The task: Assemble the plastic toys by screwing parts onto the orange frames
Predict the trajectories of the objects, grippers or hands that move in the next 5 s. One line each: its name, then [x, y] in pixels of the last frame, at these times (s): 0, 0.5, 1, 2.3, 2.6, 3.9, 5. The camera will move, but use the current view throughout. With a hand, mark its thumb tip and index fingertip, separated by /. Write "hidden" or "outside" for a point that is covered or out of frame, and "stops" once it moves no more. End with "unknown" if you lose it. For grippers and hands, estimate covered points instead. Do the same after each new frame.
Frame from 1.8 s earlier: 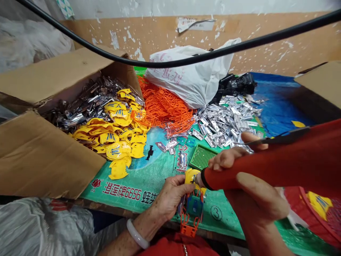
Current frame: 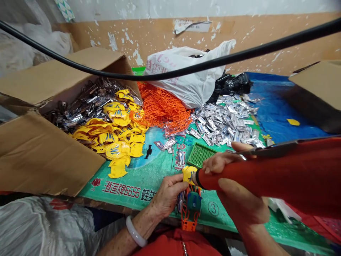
orange electric screwdriver: [277, 171] hidden outside [309, 151] [307, 158] hidden [310, 78]
assembled orange toy with yellow hood: [191, 198] [189, 198] [194, 200] [184, 213] [187, 206] outside hidden
left hand: [192, 184]/[198, 181] [191, 182]/[197, 179] [192, 185]/[193, 180] [191, 194]/[191, 184] [194, 211]/[193, 186] outside [164, 167]/[168, 168]
right hand: [219, 177]/[235, 145] [213, 177]/[230, 151] [249, 145]/[265, 142] [242, 146]/[246, 147] [240, 150]/[247, 146] unknown

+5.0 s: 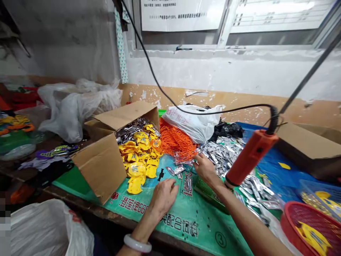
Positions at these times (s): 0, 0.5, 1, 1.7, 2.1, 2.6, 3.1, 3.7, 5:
orange plastic toy frame: hidden [188, 148] [179, 188] [174, 201] [174, 201] [171, 201] [175, 200] [181, 199] [182, 199]
teal plastic roof piece: hidden hidden hidden hidden hidden hidden [186, 195] [187, 200] [191, 206]
left hand: [177, 186]/[180, 188] [179, 189]/[180, 193] [169, 180]/[183, 185] [169, 186]/[176, 184] [168, 186]/[177, 185] [168, 191]/[172, 189] unknown
right hand: [189, 162]/[190, 159] [191, 144]/[192, 141] [187, 189]/[184, 189] [188, 170]/[191, 165] [190, 167]/[193, 164] [189, 178]/[188, 171] [190, 204]/[181, 192] [195, 208]/[179, 196] [192, 214]/[191, 194]

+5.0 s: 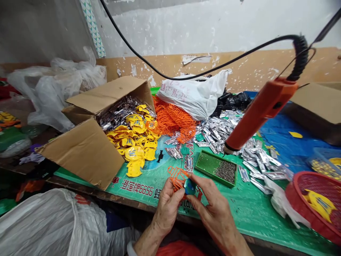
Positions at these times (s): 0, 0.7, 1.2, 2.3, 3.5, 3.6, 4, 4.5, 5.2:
orange electric screwdriver: [258, 114] [258, 114] [258, 114] [258, 114] [231, 124] [231, 124] [229, 124] [228, 126] [246, 120]
orange plastic toy frame: [180, 181] [180, 185] [179, 185] [185, 186] [195, 184] stops
teal plastic roof piece: [190, 186] [190, 187] [188, 188] [189, 186] [196, 183] stops
left hand: [184, 188]/[184, 178] [182, 183]/[185, 176] [182, 184]/[185, 177] [190, 184]/[189, 176] [198, 182]/[199, 176] stops
right hand: [191, 194]/[189, 176] [187, 194]/[190, 178] [187, 194]/[188, 177] [192, 198]/[194, 180] [207, 136]/[212, 137] [207, 137]/[212, 139] [205, 137]/[210, 140] [205, 138]/[210, 144] [227, 135]/[236, 123]

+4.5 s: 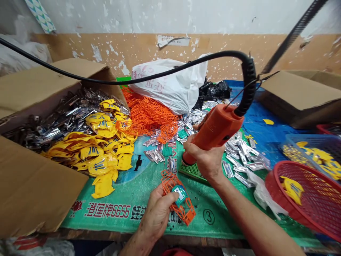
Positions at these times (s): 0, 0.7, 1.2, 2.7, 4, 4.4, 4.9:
orange electric screwdriver: [213, 132] [255, 133] [239, 167] [259, 169] [216, 133] [250, 126] [262, 153]
orange plastic toy frame: [178, 198] [179, 198] [178, 200] [180, 201] [177, 190] [175, 187] [174, 188]
teal plastic roof piece: [180, 195] [180, 193] [179, 195] [181, 196] [177, 186] [174, 184] [173, 184]
left hand: [182, 192]/[182, 183] [181, 191]/[180, 183] [183, 194]/[182, 181] [184, 202]/[184, 187] [177, 188]/[174, 177] [176, 187]/[171, 176] [174, 185]/[172, 174]
right hand: [185, 142]/[192, 148] [212, 144]/[223, 124] [214, 172]/[220, 135] [218, 178]/[225, 137] [187, 145]/[193, 149] [203, 142]/[212, 128] [225, 165]/[230, 129]

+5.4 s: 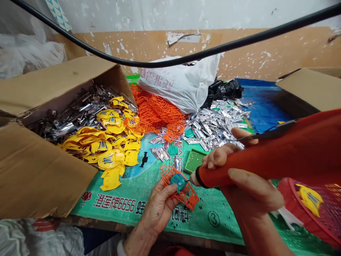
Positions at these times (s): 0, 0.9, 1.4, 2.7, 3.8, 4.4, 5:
left hand: [179, 184]/[177, 173] [179, 185]/[176, 175] [178, 185]/[176, 174] [181, 186]/[179, 180] [179, 182]/[178, 178] [180, 183]/[178, 177] [180, 184]/[181, 178]
right hand: [232, 169]/[241, 147] [219, 172]/[229, 140] [218, 175]/[225, 142] [200, 137]/[206, 139] [236, 154]/[241, 123] [228, 173]/[227, 136] [216, 188]/[220, 147]

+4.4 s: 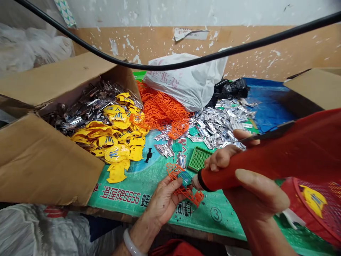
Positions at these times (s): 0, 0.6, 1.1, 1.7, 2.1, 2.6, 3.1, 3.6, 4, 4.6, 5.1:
orange plastic toy frame: [185, 184] [184, 185] [182, 183] [185, 190] [178, 193] [173, 196] [171, 192] [160, 186] [156, 186] [167, 182] [182, 184]
teal plastic roof piece: [184, 179] [184, 180] [184, 179] [186, 186] [177, 189] [174, 191] [173, 189] [164, 183] [160, 183] hidden hidden
small silver toy part: [182, 161] [182, 161] [182, 161] [182, 161] [182, 161] [179, 164] [179, 165] [173, 164] [172, 163] [172, 189] hidden
left hand: [184, 178]/[182, 173] [185, 180]/[185, 174] [186, 179]/[185, 174] [186, 185]/[186, 178] [175, 190]/[176, 175] [170, 190]/[170, 177] [170, 189]/[167, 178] [161, 185]/[157, 171] [155, 189]/[154, 178] [173, 200]/[171, 181] [180, 209]/[192, 192]
right hand: [238, 167]/[238, 133] [226, 181]/[230, 143] [219, 185]/[224, 152] [235, 154]/[246, 131] [229, 133]/[272, 115] [183, 165]/[177, 161] [180, 169]/[178, 165] [171, 169]/[172, 161] [175, 165]/[175, 169] [171, 193]/[170, 190] [191, 205]/[186, 206]

